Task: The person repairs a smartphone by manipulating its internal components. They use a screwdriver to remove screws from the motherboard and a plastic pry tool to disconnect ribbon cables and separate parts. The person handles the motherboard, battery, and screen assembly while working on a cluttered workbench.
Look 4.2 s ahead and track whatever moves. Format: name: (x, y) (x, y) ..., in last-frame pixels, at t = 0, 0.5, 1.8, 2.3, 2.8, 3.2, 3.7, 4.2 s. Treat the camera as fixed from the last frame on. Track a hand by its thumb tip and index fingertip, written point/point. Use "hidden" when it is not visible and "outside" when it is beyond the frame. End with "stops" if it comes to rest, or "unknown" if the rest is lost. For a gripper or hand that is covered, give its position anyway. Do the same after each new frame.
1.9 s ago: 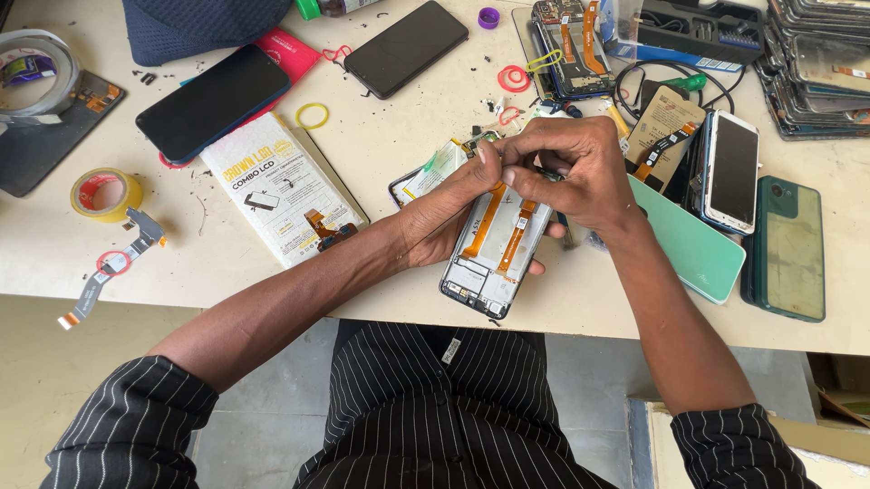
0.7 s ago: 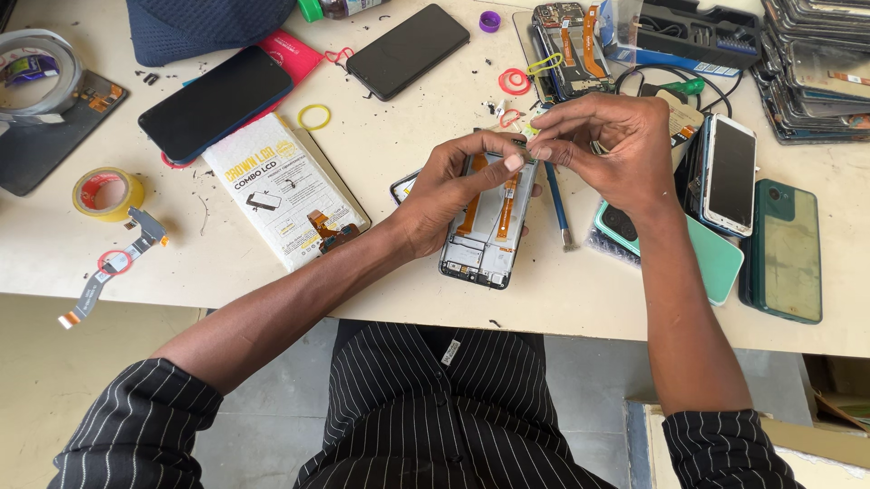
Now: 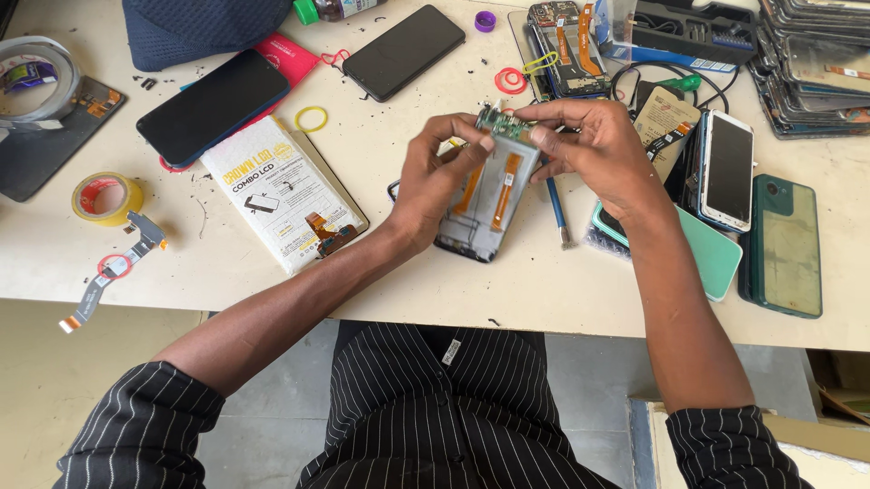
opened phone frame with orange ribbon cables: (488, 190) (498, 185) (508, 188) (499, 202) (494, 206) stops
left hand: (486, 144)/(478, 148) (478, 136)/(471, 151) (488, 147)/(481, 148) (490, 159)/(484, 161) (487, 165)/(478, 170) (494, 165)/(484, 172) (490, 163)/(478, 171) (499, 167)/(492, 169)
right hand: (532, 137)/(520, 116) (537, 123)/(522, 117) (531, 121)/(521, 113) (511, 144)/(510, 126) (507, 150)/(507, 122) (508, 151)/(518, 122) (510, 148)/(525, 122) (510, 149)/(540, 123)

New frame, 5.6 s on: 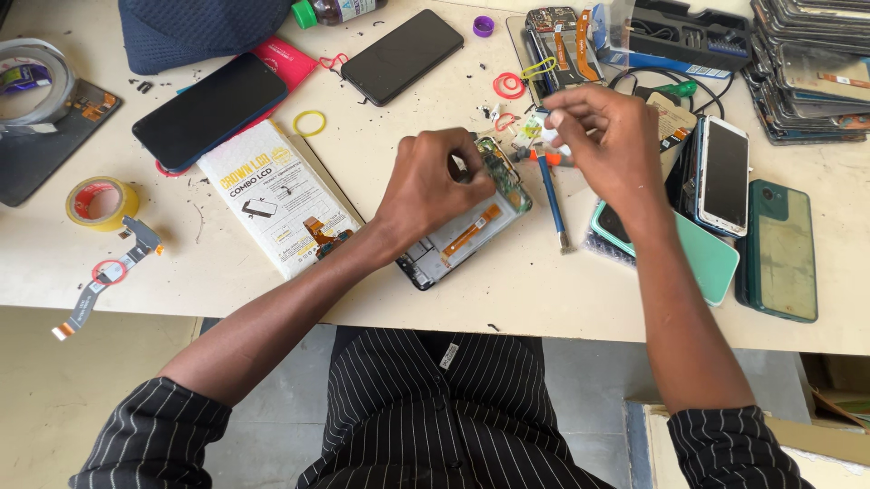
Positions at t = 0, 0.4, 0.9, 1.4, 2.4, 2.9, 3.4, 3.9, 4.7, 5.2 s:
opened phone frame with orange ribbon cables: (461, 224) (463, 261) (449, 235) (447, 234) stops
orange and grey screwdriver: (546, 158) (536, 154) (553, 114) (568, 95) (562, 132) (558, 133) (552, 135) (540, 141) (536, 142) (526, 150)
left hand: (482, 180)/(476, 174) (498, 232)/(490, 224) (474, 196)/(467, 188) (466, 189)/(460, 187) (475, 188)/(469, 185) (473, 187)/(467, 185) (471, 189)/(464, 182) (473, 189)/(460, 182) (471, 190)/(460, 183) (466, 185)/(464, 182)
right hand: (554, 119)/(547, 103) (550, 163)/(551, 127) (533, 127)/(545, 105) (599, 71)/(586, 73) (528, 146)/(548, 119) (527, 149)/(541, 128) (520, 154)/(539, 132) (506, 163)/(525, 137) (503, 166)/(521, 140) (497, 170)/(515, 147)

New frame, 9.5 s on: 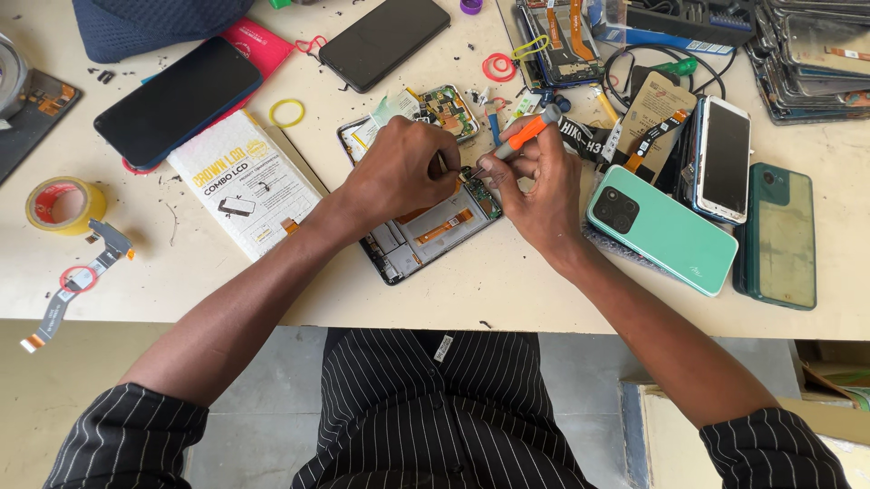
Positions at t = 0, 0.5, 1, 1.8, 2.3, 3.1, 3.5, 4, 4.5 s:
opened phone frame with orange ribbon cables: (434, 227) (433, 226) (454, 204) (480, 216) (474, 220) (471, 219) (468, 219) (463, 227) (471, 222)
orange and grey screwdriver: (522, 137) (507, 112) (486, 125) stops
left hand: (448, 175)/(446, 172) (486, 244)/(469, 114) (492, 220)/(477, 87) (476, 162)/(469, 152) (475, 157)/(468, 143) (475, 163)/(473, 150) (475, 162)/(471, 147) stops
right hand: (485, 157)/(508, 134) (492, 146)/(505, 119) (492, 149)/(488, 133) (506, 139)/(495, 129) (498, 146)/(487, 136) (495, 147)/(490, 138) (495, 147)/(489, 139) (490, 153)/(483, 142) (500, 145)/(487, 137)

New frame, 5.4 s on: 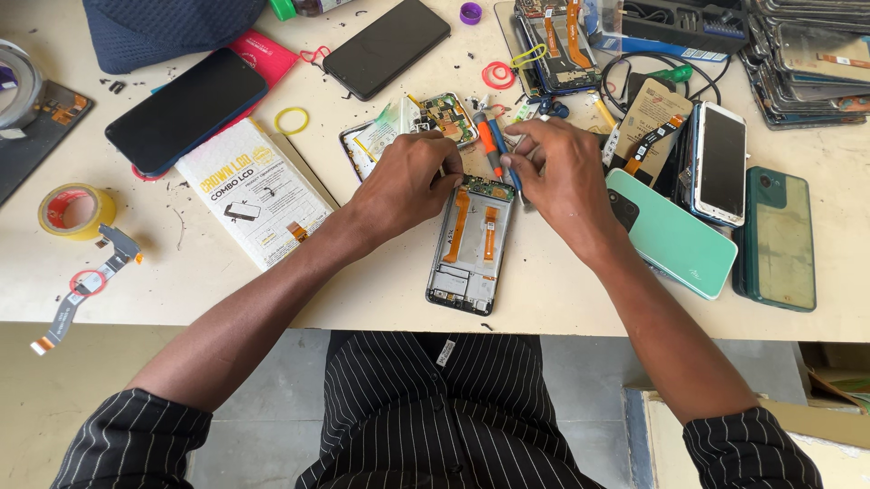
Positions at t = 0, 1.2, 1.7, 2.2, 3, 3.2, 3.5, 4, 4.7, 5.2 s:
orange and grey screwdriver: (489, 144) (525, 123) (512, 142) (510, 143) (504, 149) (508, 148) (512, 149) (503, 148) (487, 139) (487, 139)
left hand: (452, 178)/(451, 177) (444, 183)/(446, 182) (444, 184)/(444, 186) (445, 182)/(443, 184) (448, 186)/(445, 184) (446, 190)/(445, 187) (444, 187)/(442, 186) (444, 185)/(441, 185) (451, 207)/(448, 176) (451, 195)/(453, 172)
right hand: (505, 160)/(507, 131) (493, 153)/(493, 132) (482, 173)/(489, 150) (480, 174)/(488, 150) (479, 179)/(485, 165) (481, 177)/(485, 159) (481, 176)/(487, 156) (480, 176)/(483, 160) (485, 176)/(502, 145) (473, 209)/(488, 191)

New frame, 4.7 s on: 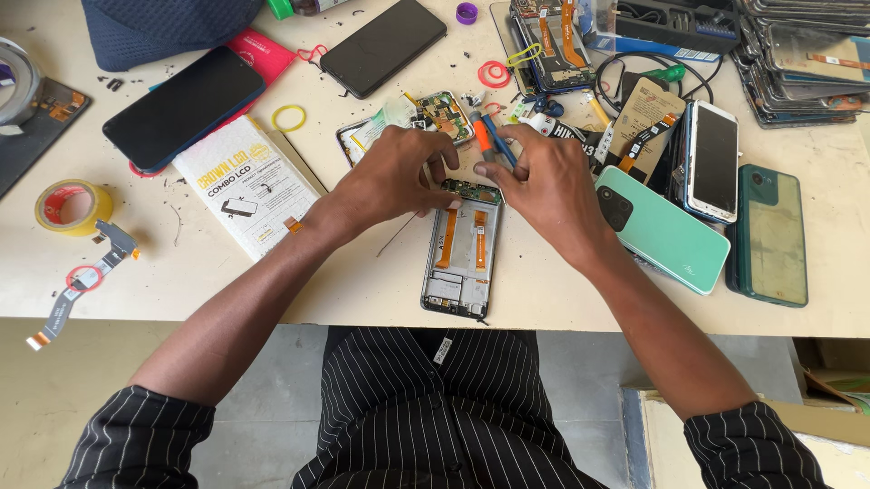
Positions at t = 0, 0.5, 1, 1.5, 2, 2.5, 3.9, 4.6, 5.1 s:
opened phone frame with orange ribbon cables: (462, 250) (455, 250) (454, 249) (463, 228) (478, 222) stops
left hand: (450, 202)/(447, 172) (449, 190)/(451, 168) (448, 189)/(449, 171) (476, 194)/(474, 144) (486, 167)/(474, 149) (477, 156)/(471, 155) (486, 165)/(480, 153) (481, 174)/(480, 149) (473, 185)/(479, 140)
right hand: (483, 172)/(500, 141) (471, 204)/(486, 186) (474, 212)/(483, 186) (485, 185)/(495, 164) (503, 161)/(499, 150) (498, 163)/(498, 150) (503, 165)/(499, 150) (500, 170)/(492, 152) (495, 170)/(489, 150)

